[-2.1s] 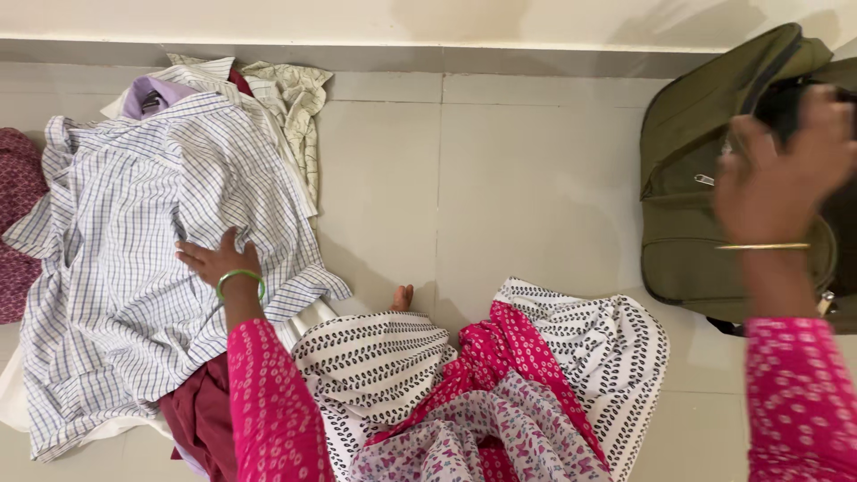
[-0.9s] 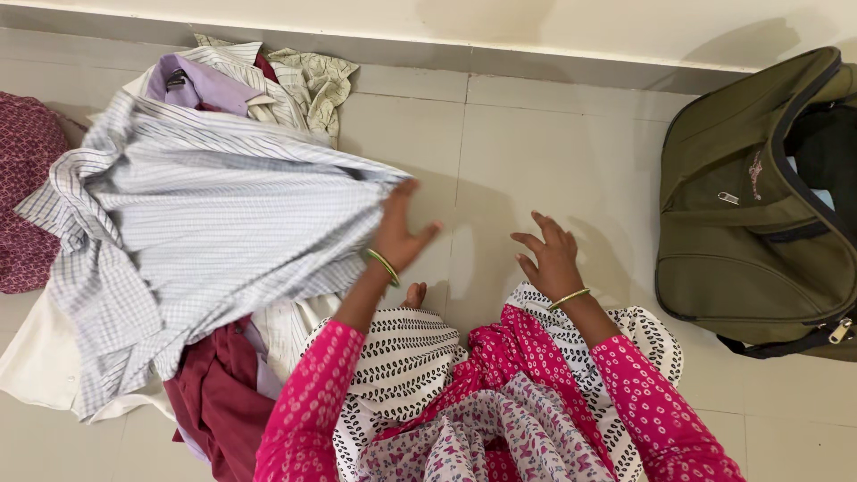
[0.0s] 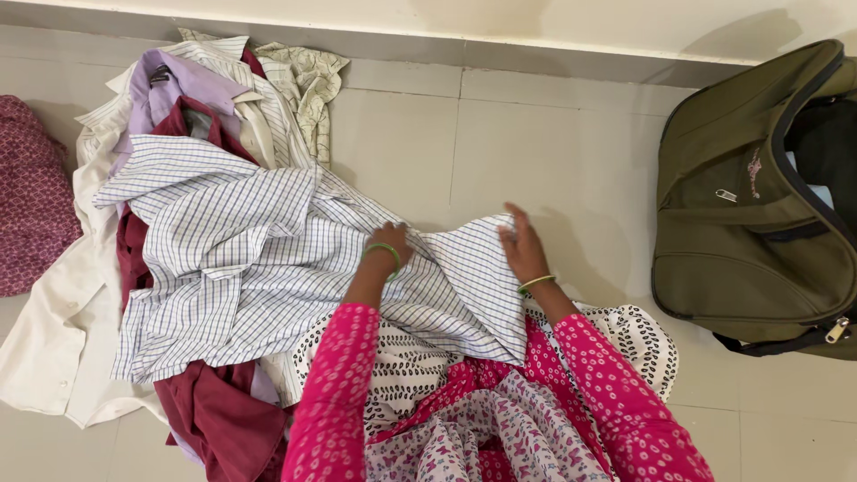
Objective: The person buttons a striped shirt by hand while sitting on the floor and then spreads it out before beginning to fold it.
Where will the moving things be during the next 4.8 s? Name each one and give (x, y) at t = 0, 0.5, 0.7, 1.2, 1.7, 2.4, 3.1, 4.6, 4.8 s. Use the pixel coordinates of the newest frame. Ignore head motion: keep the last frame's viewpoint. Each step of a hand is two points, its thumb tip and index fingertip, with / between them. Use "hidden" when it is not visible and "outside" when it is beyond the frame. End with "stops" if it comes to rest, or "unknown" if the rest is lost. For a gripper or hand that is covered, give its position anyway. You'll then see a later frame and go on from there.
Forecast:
white shirt with blue checked stripes: (295, 268) (299, 267) (295, 262) (298, 270) (330, 264) (538, 111) (494, 197) (479, 191) (479, 192)
left hand: (412, 249)/(401, 228) (371, 214)/(363, 201) (334, 196)/(306, 175) (359, 230)/(318, 205) (382, 201)/(369, 202) outside (434, 250)/(431, 223) (374, 243)/(352, 228) (365, 241)/(348, 232)
right hand: (499, 236)/(508, 214) (514, 297)/(522, 281) (513, 269)/(518, 254) (482, 280)/(491, 261) (586, 203)/(582, 189) outside (554, 286)/(563, 258) (615, 235)/(643, 214) (618, 237)/(632, 233)

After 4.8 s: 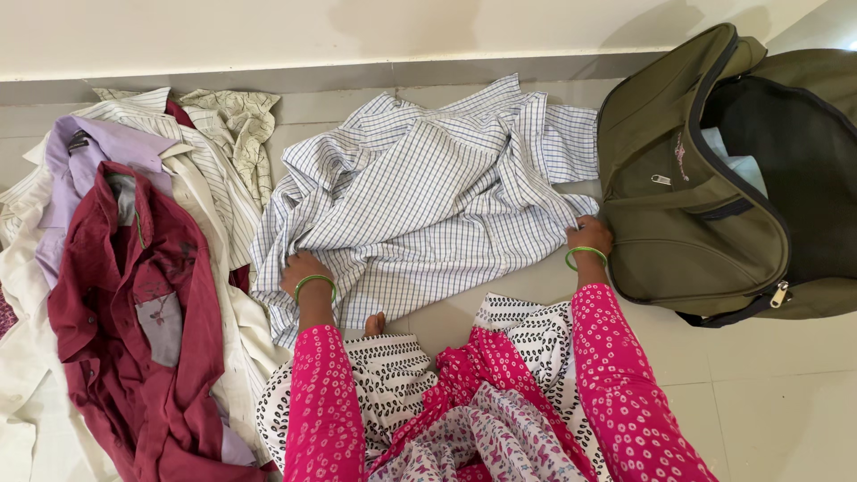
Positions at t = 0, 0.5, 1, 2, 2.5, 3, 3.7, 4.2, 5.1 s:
white shirt with blue checked stripes: (426, 201) (425, 205) (439, 223) (418, 215) (420, 217) (424, 216) (418, 216) stops
left hand: (320, 267)/(301, 260) (304, 252)/(299, 251) (239, 249)/(212, 239) (398, 300)/(389, 273) (408, 298)/(397, 283) (427, 318)/(416, 301) (428, 292)/(415, 289) (434, 293)/(432, 283) (442, 282)/(429, 278)
right hand: (565, 224)/(577, 218) (590, 210)/(598, 215) (670, 212)/(667, 216) (502, 261)/(497, 248) (508, 255)/(508, 241) (602, 237)/(602, 234) (473, 252)/(472, 245) (460, 244)/(450, 240) (456, 285)/(453, 263)

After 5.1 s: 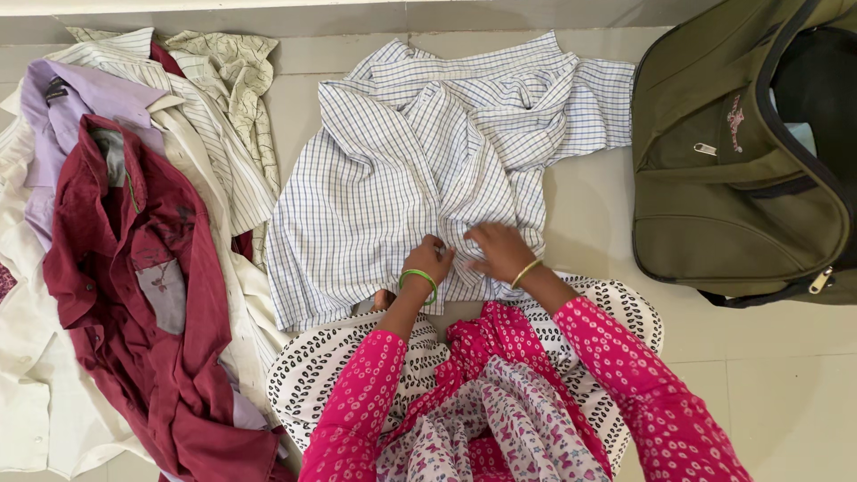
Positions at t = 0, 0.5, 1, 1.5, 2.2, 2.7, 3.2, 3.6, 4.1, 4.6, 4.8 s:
left hand: (454, 253)/(439, 247) (445, 265)/(438, 250) (432, 249)/(435, 240) (438, 254)/(435, 251) (438, 257)/(435, 256) (447, 250)/(445, 247) stops
right hand: (471, 260)/(469, 236) (496, 285)/(488, 280) (449, 259)/(449, 240) (448, 264)/(454, 246) (463, 256)/(470, 241) (463, 255)/(471, 238) (462, 250)/(470, 234) stops

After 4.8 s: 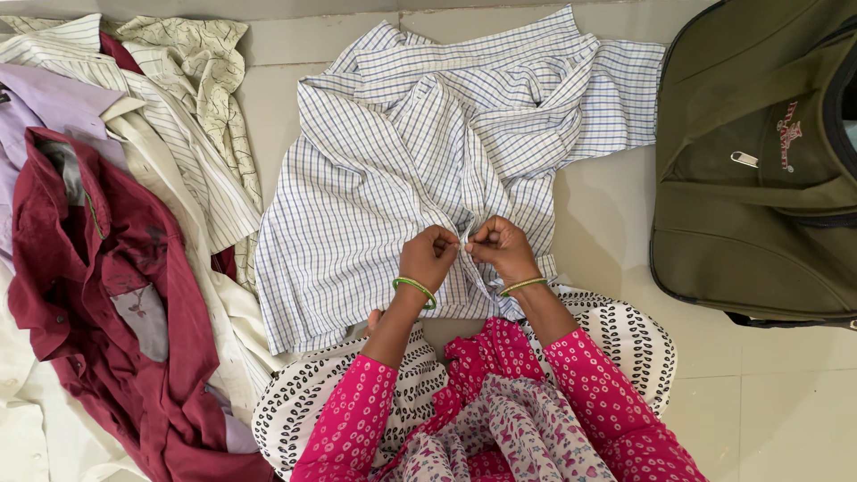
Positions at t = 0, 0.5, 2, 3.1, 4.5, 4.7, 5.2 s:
left hand: (455, 247)/(453, 244) (455, 247)/(452, 245) (459, 248)/(452, 247) (451, 245)/(436, 233) (435, 241)/(432, 233) (431, 243)/(429, 233) (431, 244)/(428, 244)
right hand: (469, 247)/(480, 239) (471, 248)/(477, 240) (462, 259)/(470, 248) (460, 257)/(467, 245) (466, 235)/(462, 219) (458, 247)/(454, 235) (458, 256)/(452, 235)

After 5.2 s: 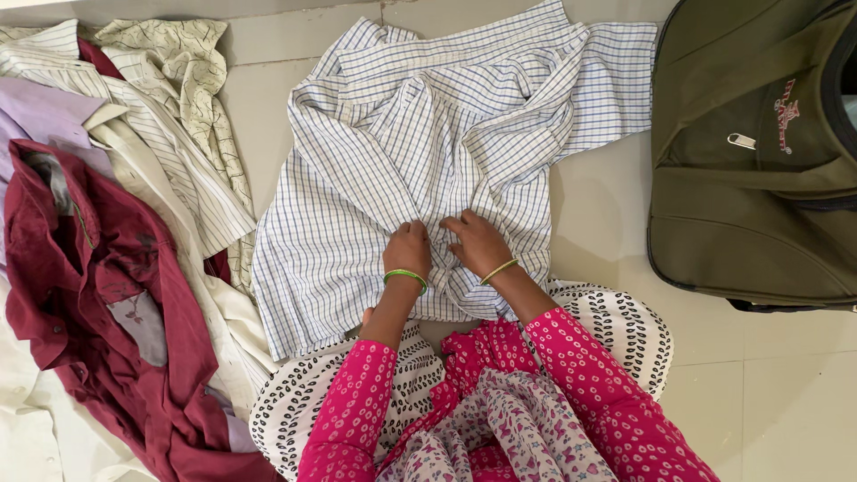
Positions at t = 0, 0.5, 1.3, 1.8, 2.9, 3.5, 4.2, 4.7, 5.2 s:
left hand: (424, 237)/(420, 237) (431, 237)/(429, 231) (441, 227)/(440, 222) (443, 229)/(441, 223) (442, 231)/(438, 227) (444, 230)/(442, 227) (443, 227)/(435, 225) stops
right hand: (450, 248)/(444, 228) (457, 230)/(464, 224) (453, 229)/(461, 212) (451, 230)/(459, 212) (452, 232)/(459, 215) (452, 235)/(458, 223) (450, 240)/(455, 226) (447, 241)/(453, 227) (454, 234)/(456, 226)

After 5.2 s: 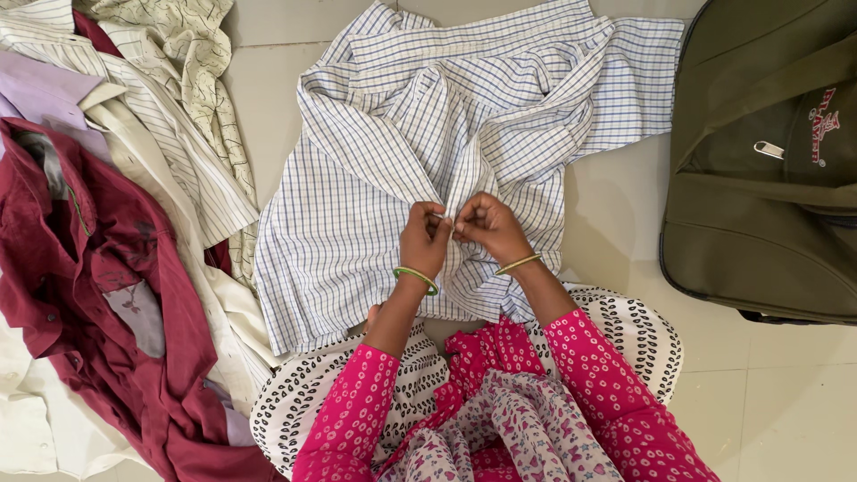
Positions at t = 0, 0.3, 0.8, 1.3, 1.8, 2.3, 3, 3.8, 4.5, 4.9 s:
white shirt with blue checked stripes: (438, 167) (439, 168) (442, 182) stops
left hand: (449, 222)/(440, 211) (442, 224)/(429, 199) (472, 280)/(455, 261) (433, 224)/(430, 212) (432, 230)/(429, 223) (437, 226)/(434, 220) (448, 213)/(446, 206) (455, 217)/(452, 212) stops
right hand: (460, 227)/(463, 218) (471, 214)/(472, 203) (472, 256)/(457, 240) (471, 217)/(468, 203) (467, 234)/(465, 213) (475, 227)/(479, 222) (480, 213)/(493, 203) (467, 218)/(480, 209) stops

